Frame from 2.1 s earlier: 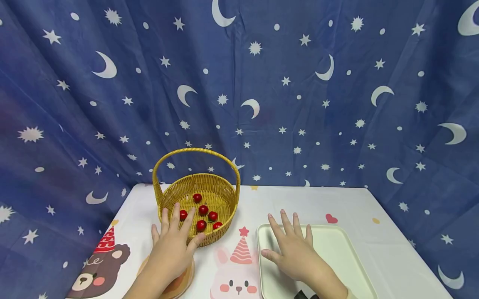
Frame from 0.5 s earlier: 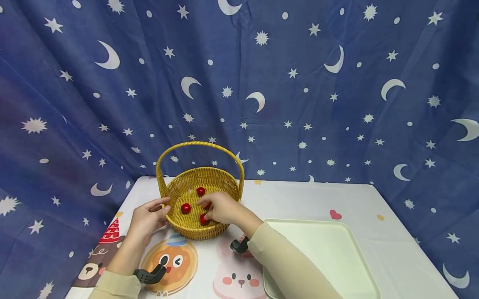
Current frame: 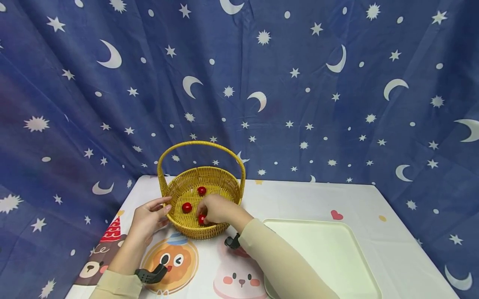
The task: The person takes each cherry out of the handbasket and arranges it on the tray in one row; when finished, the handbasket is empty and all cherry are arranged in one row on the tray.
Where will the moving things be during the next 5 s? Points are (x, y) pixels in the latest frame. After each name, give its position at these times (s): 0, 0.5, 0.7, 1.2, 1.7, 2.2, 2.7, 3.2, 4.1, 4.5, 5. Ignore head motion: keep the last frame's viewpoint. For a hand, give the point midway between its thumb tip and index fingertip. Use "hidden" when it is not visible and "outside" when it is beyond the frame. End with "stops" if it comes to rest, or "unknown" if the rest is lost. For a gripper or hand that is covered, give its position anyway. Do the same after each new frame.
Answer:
red cherry: (202, 219) (198, 210) (203, 208) (240, 219) (269, 226) (270, 238) stops
right hand: (201, 221) (197, 211) (201, 208) (237, 220) (266, 227) (268, 238) (269, 230) (235, 213) (212, 208) (205, 214) (207, 208)

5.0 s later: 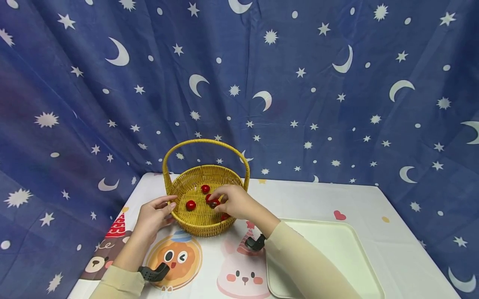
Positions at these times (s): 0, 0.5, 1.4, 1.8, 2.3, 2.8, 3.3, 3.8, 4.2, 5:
red cherry: (215, 203) (252, 217) (288, 237) (289, 239) stops
right hand: (211, 206) (251, 220) (285, 240) (286, 243) (286, 241) (283, 221) (222, 210) (205, 199) (204, 202) (208, 203)

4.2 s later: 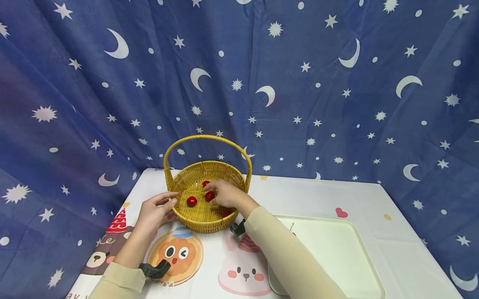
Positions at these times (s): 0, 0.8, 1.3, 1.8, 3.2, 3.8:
red cherry: (210, 196) (211, 198) (253, 206) (294, 227) (306, 240) hidden
right hand: (205, 198) (209, 200) (252, 208) (293, 229) (305, 230) (241, 210)

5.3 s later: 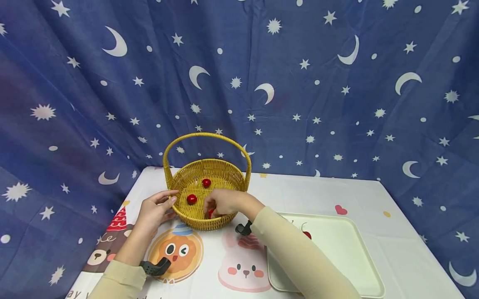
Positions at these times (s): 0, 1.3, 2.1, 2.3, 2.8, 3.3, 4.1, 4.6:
red cherry: (211, 213) (296, 222) (321, 236) stops
right hand: (209, 215) (293, 224) (316, 237) (317, 238) (318, 239) (319, 233) (236, 207) (199, 198)

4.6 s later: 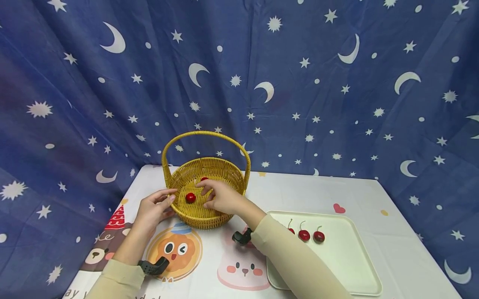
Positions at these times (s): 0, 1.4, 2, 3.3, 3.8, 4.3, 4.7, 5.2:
red cherry: (190, 198) (204, 198) (250, 207) (334, 237) stops
right hand: (198, 197) (201, 200) (248, 209) (332, 239) (330, 240) (335, 232) (329, 238) (316, 220)

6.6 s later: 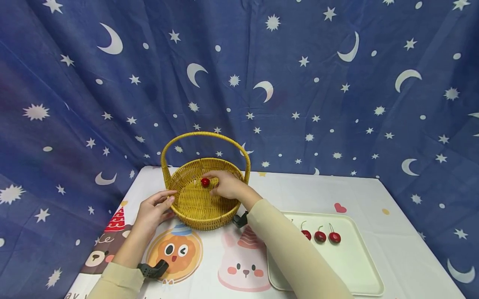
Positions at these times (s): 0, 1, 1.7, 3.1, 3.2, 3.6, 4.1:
red cherry: (205, 182) (206, 192) (207, 194) (292, 216) (304, 218) (346, 229) (349, 238)
right hand: (206, 185) (203, 196) (203, 198) (290, 219) (301, 221) (341, 232) (343, 238)

